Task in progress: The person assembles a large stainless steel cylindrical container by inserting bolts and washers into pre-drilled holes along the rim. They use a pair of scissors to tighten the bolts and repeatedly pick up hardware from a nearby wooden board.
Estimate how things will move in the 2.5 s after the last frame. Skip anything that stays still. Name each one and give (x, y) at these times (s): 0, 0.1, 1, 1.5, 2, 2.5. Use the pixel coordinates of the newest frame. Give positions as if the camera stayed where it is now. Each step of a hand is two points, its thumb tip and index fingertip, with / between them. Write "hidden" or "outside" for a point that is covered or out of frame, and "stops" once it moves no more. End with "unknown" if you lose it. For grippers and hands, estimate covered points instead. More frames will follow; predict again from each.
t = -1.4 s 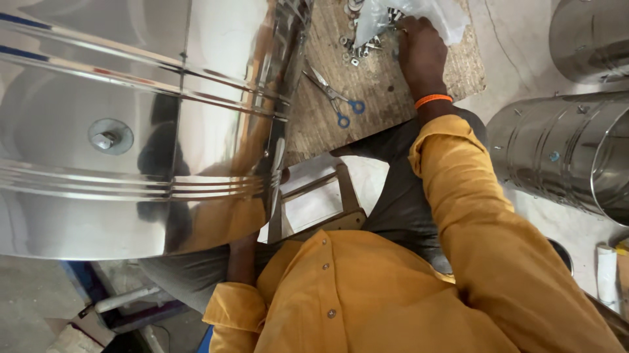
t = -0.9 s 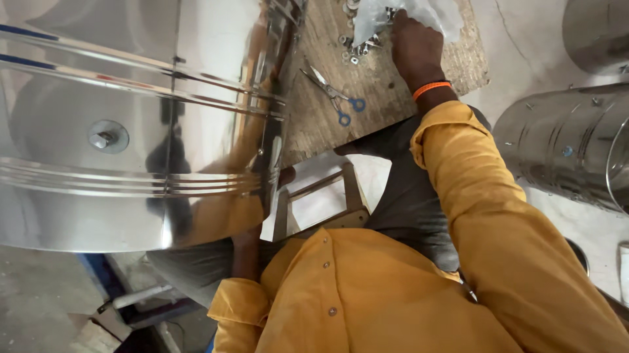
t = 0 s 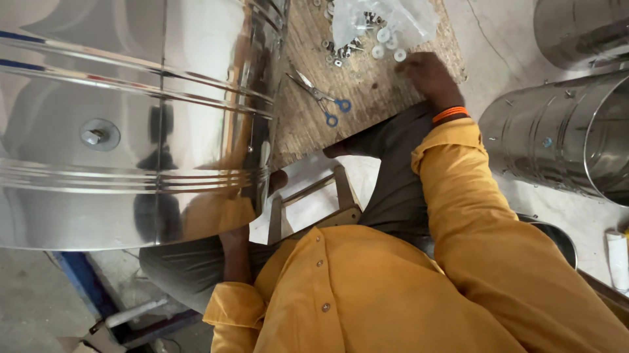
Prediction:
white plastic washer: (400, 55) (400, 55) (395, 58) (362, 88) (321, 162) (316, 167)
left hand: (245, 202)/(239, 200) (245, 203)/(240, 201) (269, 208)/(265, 202) (309, 206)/(310, 200) (319, 167)/(318, 167) (305, 170)/(307, 167)
right hand: (406, 68)/(397, 69) (424, 61)/(416, 61) (389, 64)/(401, 54) (366, 86)/(369, 82) (325, 172)/(329, 167) (347, 159)/(328, 140)

